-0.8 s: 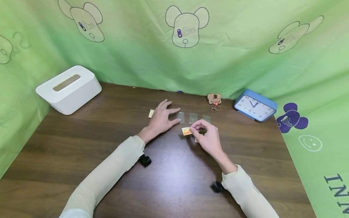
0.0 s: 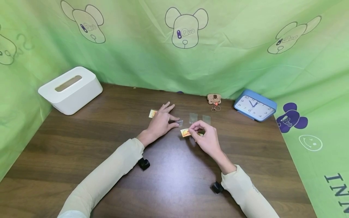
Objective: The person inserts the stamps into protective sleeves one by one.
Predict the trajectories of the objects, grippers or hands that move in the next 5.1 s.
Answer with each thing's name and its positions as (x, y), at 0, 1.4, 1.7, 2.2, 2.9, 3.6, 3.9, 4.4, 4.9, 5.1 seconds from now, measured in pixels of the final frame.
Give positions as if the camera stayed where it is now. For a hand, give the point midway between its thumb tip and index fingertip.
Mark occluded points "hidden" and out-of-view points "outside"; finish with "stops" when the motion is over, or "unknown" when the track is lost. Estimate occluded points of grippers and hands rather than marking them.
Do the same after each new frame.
yellow-orange stamp: (185, 133) (185, 130) (185, 129) (185, 128) (184, 129) (182, 131) (183, 131) (182, 131) (179, 128) (180, 129)
clear plastic sleeve: (179, 123) (173, 126) (174, 128) (174, 129) (175, 130) (176, 131) (175, 129) stops
left hand: (181, 122) (173, 128) (174, 130) (175, 130) (176, 131) (178, 131) (179, 129) (178, 133) (176, 131) (176, 131)

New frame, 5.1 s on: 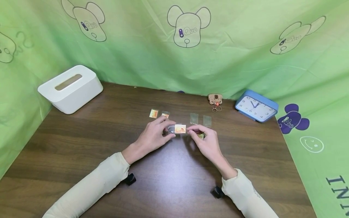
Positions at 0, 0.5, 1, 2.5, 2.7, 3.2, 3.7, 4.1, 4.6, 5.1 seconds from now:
yellow-orange stamp: (181, 129) (178, 130) (178, 130) (178, 130) (180, 132) (180, 135) (180, 134) (178, 129) (177, 122) (176, 119)
clear plastic sleeve: (176, 129) (176, 130) (176, 129) (177, 130) (179, 132) (180, 135) (180, 134) (178, 129) (177, 121) (176, 119)
left hand: (177, 131) (180, 132) (180, 131) (181, 132) (183, 134) (181, 134) (179, 134) (177, 128) (175, 122) (175, 119)
right hand: (191, 132) (189, 132) (187, 132) (188, 130) (189, 130) (189, 129) (191, 129) (195, 128) (200, 131) (201, 134)

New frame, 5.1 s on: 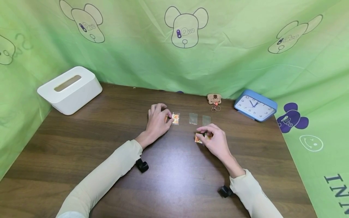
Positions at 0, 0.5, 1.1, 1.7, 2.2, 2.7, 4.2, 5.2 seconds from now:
yellow-orange stamp: (199, 139) (199, 138) (199, 138) (199, 139) (202, 130) (203, 127) (201, 128) (196, 129)
clear plastic sleeve: (193, 119) (193, 119) (193, 119) (193, 119) (193, 119) (193, 119) (185, 120) (178, 125)
left hand: (174, 119) (174, 118) (179, 119) (183, 120) (189, 119) (197, 118) (189, 122) (178, 127)
right hand: (200, 134) (200, 135) (202, 137) (202, 137) (207, 129) (210, 128) (208, 128) (204, 130)

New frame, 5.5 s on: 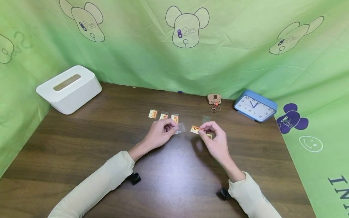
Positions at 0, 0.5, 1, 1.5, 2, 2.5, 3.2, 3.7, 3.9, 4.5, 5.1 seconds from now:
yellow-orange stamp: (195, 130) (192, 130) (191, 130) (190, 131) (189, 133) (188, 134) (188, 132) (186, 131) (185, 129) stops
right hand: (203, 130) (200, 131) (199, 131) (197, 132) (195, 134) (194, 134) (194, 133) (195, 130) (196, 130) (195, 132) (193, 133)

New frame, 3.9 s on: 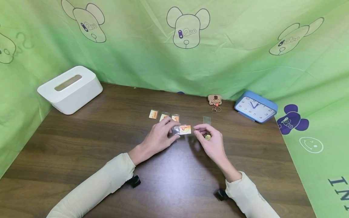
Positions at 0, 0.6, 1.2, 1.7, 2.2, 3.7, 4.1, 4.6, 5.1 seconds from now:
yellow-orange stamp: (185, 130) (185, 130) (183, 131) (182, 130) (182, 131) (185, 137) (186, 138) (184, 133) (186, 127)
clear plastic sleeve: (181, 130) (180, 130) (181, 131) (181, 130) (182, 131) (185, 137) (186, 138) (184, 133) (187, 127)
left hand: (182, 132) (183, 133) (184, 134) (184, 133) (185, 133) (185, 135) (186, 138) (184, 133) (185, 128)
right hand: (197, 131) (195, 133) (193, 134) (192, 133) (192, 134) (195, 130) (196, 131) (202, 131) (206, 132)

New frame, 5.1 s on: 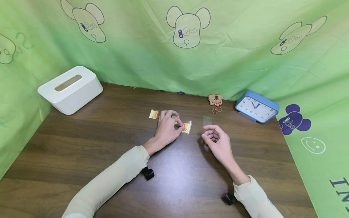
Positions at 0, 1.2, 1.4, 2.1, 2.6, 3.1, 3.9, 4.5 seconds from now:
left hand: (186, 128) (186, 122) (186, 122) (189, 121) (196, 122) (207, 120) (211, 126) (206, 121)
right hand: (206, 133) (210, 133) (210, 134) (213, 140) (213, 139) (214, 137) (213, 138) (212, 139)

